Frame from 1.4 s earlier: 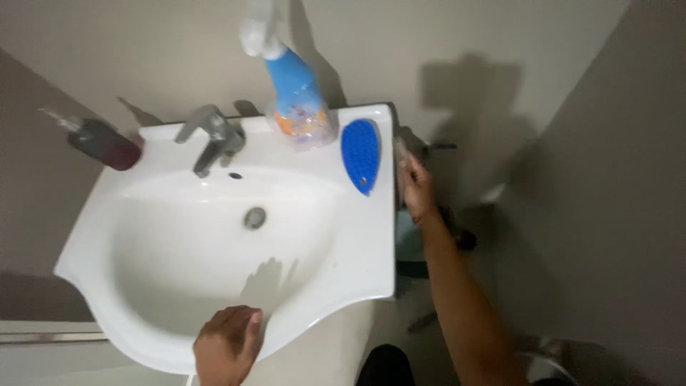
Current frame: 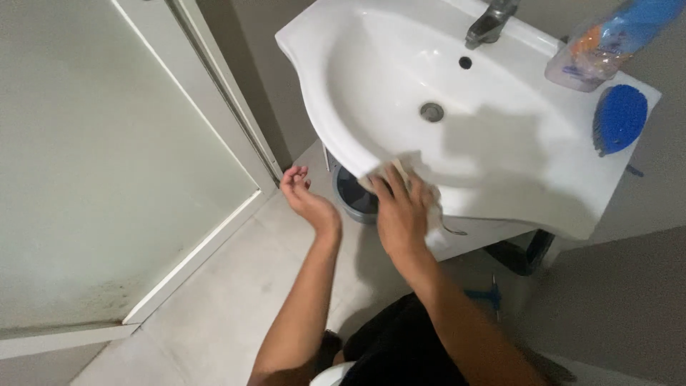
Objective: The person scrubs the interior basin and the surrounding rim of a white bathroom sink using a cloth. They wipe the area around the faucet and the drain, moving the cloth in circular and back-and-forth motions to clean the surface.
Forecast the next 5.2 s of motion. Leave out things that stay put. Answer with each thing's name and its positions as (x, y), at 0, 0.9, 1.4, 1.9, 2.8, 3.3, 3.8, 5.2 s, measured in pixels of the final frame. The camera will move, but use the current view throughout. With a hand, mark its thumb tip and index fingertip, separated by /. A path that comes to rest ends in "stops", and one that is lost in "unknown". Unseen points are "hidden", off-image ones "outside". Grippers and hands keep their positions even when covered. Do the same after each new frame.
beige cleaning cloth: (405, 188) (429, 195) (417, 198) (464, 204) (446, 198) (533, 221) (421, 227) (535, 182)
left hand: (303, 175)/(304, 167) (323, 145)/(303, 143) (323, 145)/(301, 143) (318, 146)/(296, 143) (320, 144)/(298, 141) (318, 148)/(296, 146) (313, 151)/(292, 147) (530, 140)/(525, 117)
right hand: (381, 195)/(372, 174) (417, 202)/(410, 210) (422, 202)/(400, 192) (468, 200)/(452, 199) (431, 208)/(430, 211) (501, 232)/(500, 225) (397, 226)/(397, 223) (532, 182)/(536, 178)

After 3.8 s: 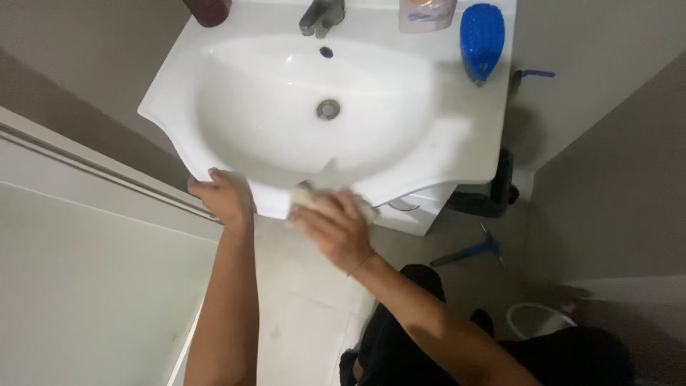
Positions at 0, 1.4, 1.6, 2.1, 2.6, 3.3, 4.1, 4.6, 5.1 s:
beige cleaning cloth: (327, 202) (412, 109) (401, 121) (373, 156) (409, 130) (427, 130) (451, 108) (307, 164) (429, 102)
left hand: (214, 173)/(193, 178) (215, 106)/(202, 83) (249, 142)/(255, 137) (281, 130)/(282, 127) (289, 144)/(289, 147) (271, 137)/(272, 147) (262, 134)/(265, 147) (241, 128)/(261, 143) (252, 129)/(258, 150)
right hand: (304, 211)/(301, 209) (408, 111)/(413, 105) (399, 131)/(401, 133) (364, 172)/(354, 169) (401, 142)/(400, 143) (384, 138)/(391, 143) (430, 120)/(430, 112) (289, 184)/(285, 164) (418, 124)/(414, 117)

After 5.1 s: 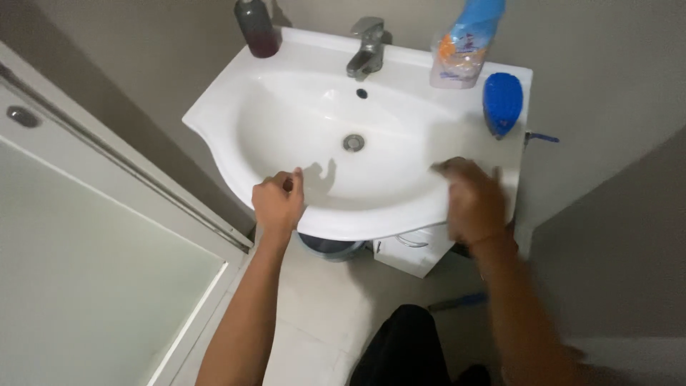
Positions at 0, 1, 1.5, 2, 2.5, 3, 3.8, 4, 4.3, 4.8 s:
beige cleaning cloth: (461, 172) (446, 183) (414, 146) (390, 119) (406, 186) (413, 191) (437, 183) (505, 153) (506, 155) (402, 203)
left hand: (294, 171)/(294, 190) (281, 168)/(296, 190) (281, 169)/(292, 192) (281, 168)/(290, 192) (276, 167)/(294, 187) (276, 167)/(295, 186) (279, 166)/(297, 185) (280, 167)/(298, 186) (296, 173)/(296, 188) (290, 176)/(295, 187)
right hand: (448, 189)/(445, 182) (431, 199)/(428, 193) (379, 151)/(381, 156) (363, 130)/(358, 115) (388, 186)/(392, 194) (399, 195)/(397, 197) (427, 195)/(414, 189) (500, 165)/(494, 156) (485, 158)/(480, 159) (391, 219)/(374, 210)

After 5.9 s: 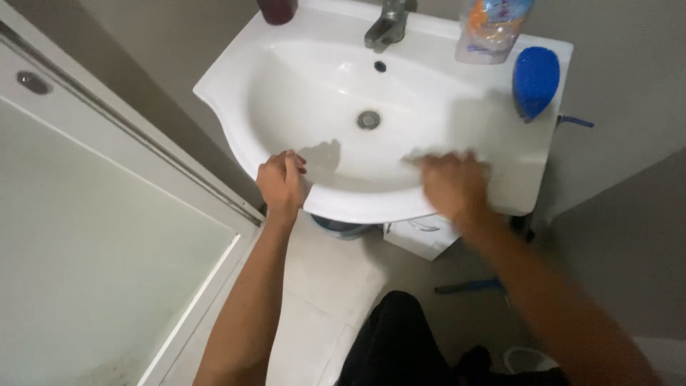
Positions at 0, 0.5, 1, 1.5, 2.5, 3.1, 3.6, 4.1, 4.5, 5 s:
beige cleaning cloth: (445, 166) (388, 188) (520, 161) (393, 212) (379, 200) (441, 181) (367, 203) (358, 201) (273, 138) (266, 57)
left hand: (290, 151)/(305, 171) (290, 151)/(304, 170) (292, 151)/(305, 170) (291, 154)/(306, 165) (327, 170)/(322, 173) (267, 143)/(240, 144) (266, 143)/(243, 147) (251, 138)/(239, 148) (229, 138)/(245, 144) (226, 139)/(242, 142)
right hand: (426, 174)/(422, 173) (343, 193)/(339, 196) (508, 177)/(500, 166) (377, 223)/(370, 216) (354, 206)/(344, 197) (432, 186)/(425, 184) (316, 192)/(312, 182) (365, 207)/(347, 200) (271, 143)/(262, 135) (266, 68)/(252, 58)

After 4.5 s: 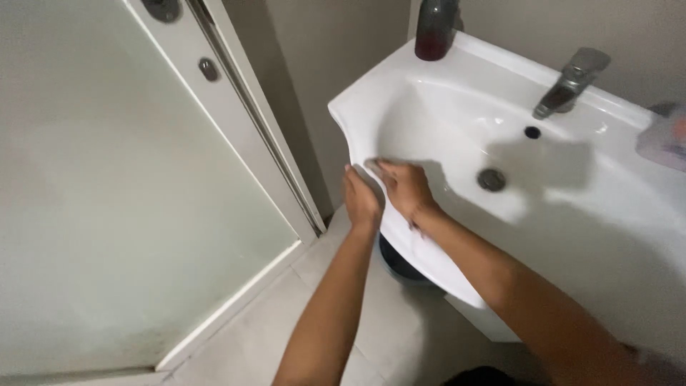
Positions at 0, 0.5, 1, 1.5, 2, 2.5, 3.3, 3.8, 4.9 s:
beige cleaning cloth: (384, 172) (392, 90) (398, 145) (482, 256) (666, 290) (543, 298) (552, 264) (640, 217) (682, 307)
left hand: (347, 163)/(352, 169) (344, 163)/(351, 167) (345, 165)/(349, 168) (346, 167)/(346, 171) (385, 180)/(349, 177) (406, 178)/(376, 175) (391, 174)/(379, 173) (385, 172)/(374, 174) (380, 174)/(376, 174)
right hand: (382, 176)/(374, 166) (389, 100)/(378, 88) (391, 129)/(391, 132) (484, 262)/(456, 254) (634, 290)/(622, 271) (505, 293)/(491, 283) (550, 263)/(536, 271) (581, 204)/(583, 207) (660, 322)/(651, 300)

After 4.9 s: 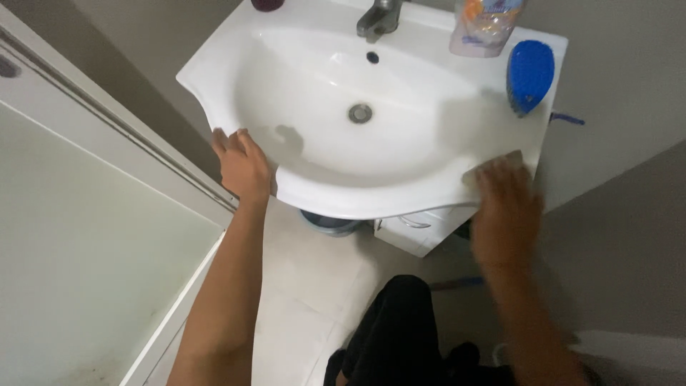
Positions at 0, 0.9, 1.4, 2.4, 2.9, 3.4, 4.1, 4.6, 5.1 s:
beige cleaning cloth: (495, 174) (493, 188) (413, 208) (477, 156) (391, 194) (487, 143) (413, 187) (521, 218) (574, 97)
left hand: (237, 131)/(242, 133) (229, 129)/(242, 128) (271, 133)/(258, 134) (272, 130)/(270, 137) (272, 133)/(269, 138) (271, 135)/(268, 136) (261, 136)/(263, 132) (260, 130)/(271, 139) (264, 127)/(274, 135)
right hand: (485, 191)/(476, 175) (469, 212)/(459, 199) (358, 199)/(351, 182) (451, 166)/(446, 157) (363, 206)/(350, 196) (473, 152)/(469, 144) (389, 194)/(377, 185) (538, 217)/(529, 212) (578, 90)/(564, 96)

